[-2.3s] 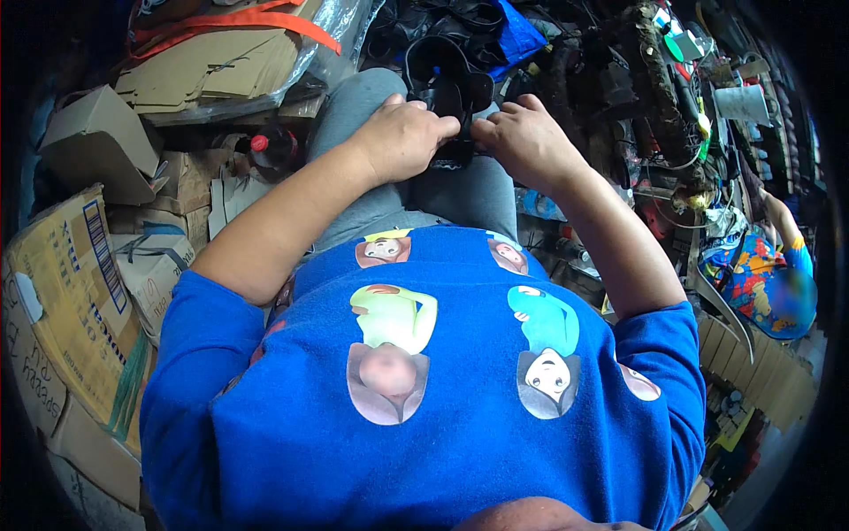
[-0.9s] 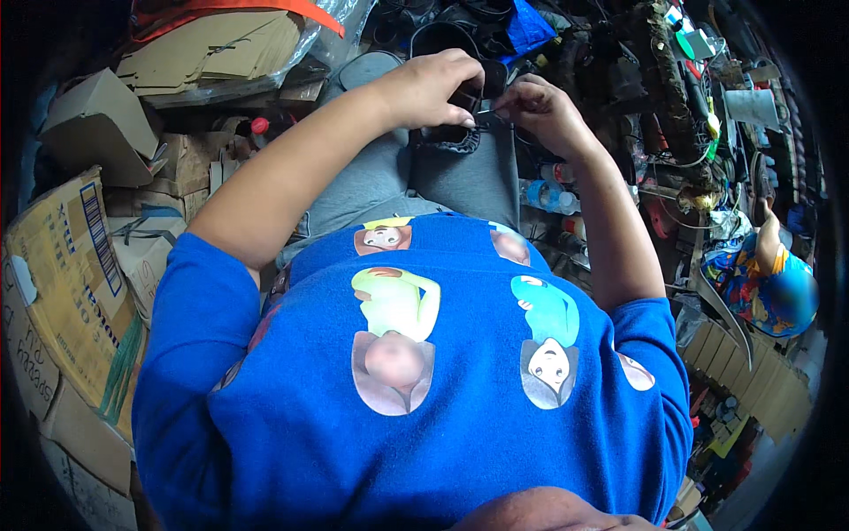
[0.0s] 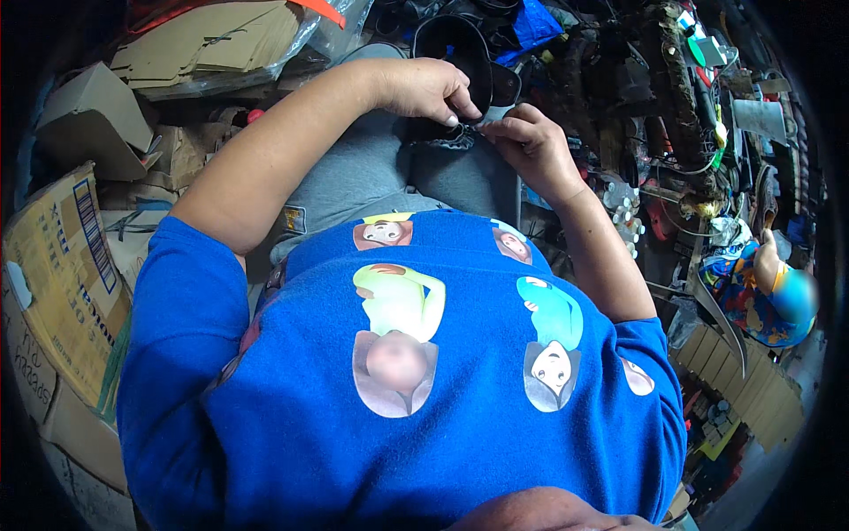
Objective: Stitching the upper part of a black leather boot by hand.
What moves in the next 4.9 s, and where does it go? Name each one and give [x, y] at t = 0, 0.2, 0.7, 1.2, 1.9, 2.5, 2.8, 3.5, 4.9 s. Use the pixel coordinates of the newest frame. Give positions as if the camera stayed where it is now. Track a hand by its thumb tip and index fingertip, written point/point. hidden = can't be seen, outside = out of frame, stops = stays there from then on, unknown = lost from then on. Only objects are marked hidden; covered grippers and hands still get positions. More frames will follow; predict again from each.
black stitching thread: hidden hidden [357, 55] [485, 127] [488, 127] [351, 91] [492, 128] [487, 129] [449, 110]
steel sewing needle: [478, 125] hidden hidden hidden hidden hidden hidden hidden [432, 113]
steel sewing needle: hidden hidden hidden hidden hidden hidden [509, 118] [487, 123] [479, 119]
left hand: [450, 126]/[474, 119] [443, 122]/[471, 115] [454, 108]/[466, 90] [366, 52]/[374, 56] [298, 80]/[307, 56] [441, 155]/[453, 131] [452, 122]/[458, 95] [472, 101]/[474, 92] [409, 112]/[423, 106]
right hand: [498, 142]/[483, 130] [502, 139]/[481, 131] [486, 133]/[477, 122] [547, 132]/[540, 130] [581, 128]/[558, 120] [501, 143]/[520, 151] [530, 140]/[525, 132] [514, 138]/[500, 123] [505, 142]/[485, 122]

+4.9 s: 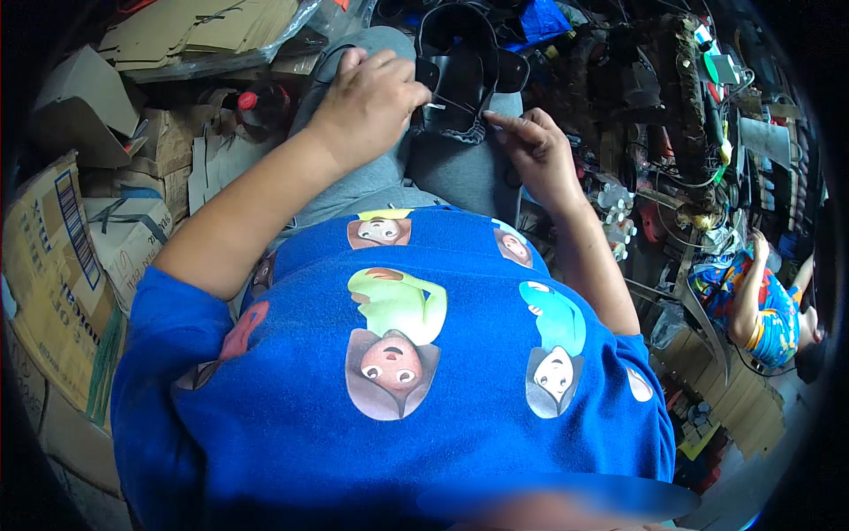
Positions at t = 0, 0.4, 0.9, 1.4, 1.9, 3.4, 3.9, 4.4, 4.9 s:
black stitching thread: [454, 104] [339, 60] [346, 56] [337, 63] [358, 52] [354, 57] [498, 104] [463, 108] [503, 119]
steel sewing needle: [435, 106] [461, 107] [467, 109] [464, 108] hidden hidden hidden hidden [487, 111]
left hand: [412, 104]/[427, 98] [434, 103]/[453, 98] [443, 101]/[458, 98] [440, 108]/[453, 98] [456, 110]/[454, 104] [438, 108]/[449, 106] [414, 83]/[413, 81] [298, 86]/[300, 69] [467, 107]/[467, 83]
right hand: [508, 141]/[490, 119] [511, 127]/[489, 114] [504, 131]/[486, 112] [497, 130]/[486, 110] [492, 121]/[496, 117] [514, 117]/[509, 105] [578, 76]/[566, 77] [587, 159]/[582, 148] [504, 115]/[497, 103]

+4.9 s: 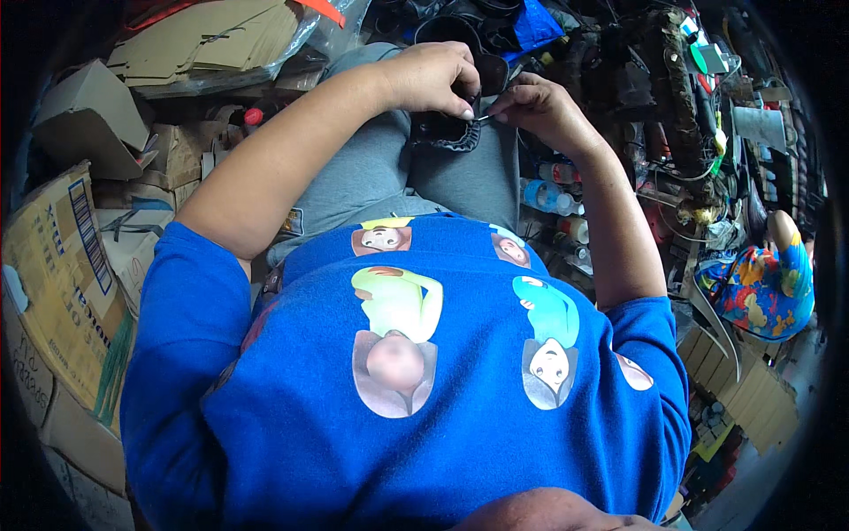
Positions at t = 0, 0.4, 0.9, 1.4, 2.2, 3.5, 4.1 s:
black stitching thread: [499, 125] [509, 148] [449, 102] [380, 61] [490, 123] [492, 89] [488, 99]
steel sewing needle: hidden hidden hidden [484, 127] hidden hidden [487, 151]
left hand: [464, 115]/[463, 92] [458, 119]/[469, 109] [449, 107]/[465, 102] [433, 111]/[447, 81] [383, 52]/[387, 48] [479, 87]/[469, 71] [477, 95]/[471, 87]
right hand: [500, 121]/[492, 109] [495, 135]/[484, 121] [491, 124]/[484, 125] [500, 129]/[499, 129] [509, 132]/[521, 142] [518, 116]/[510, 118] [499, 168]/[514, 173]

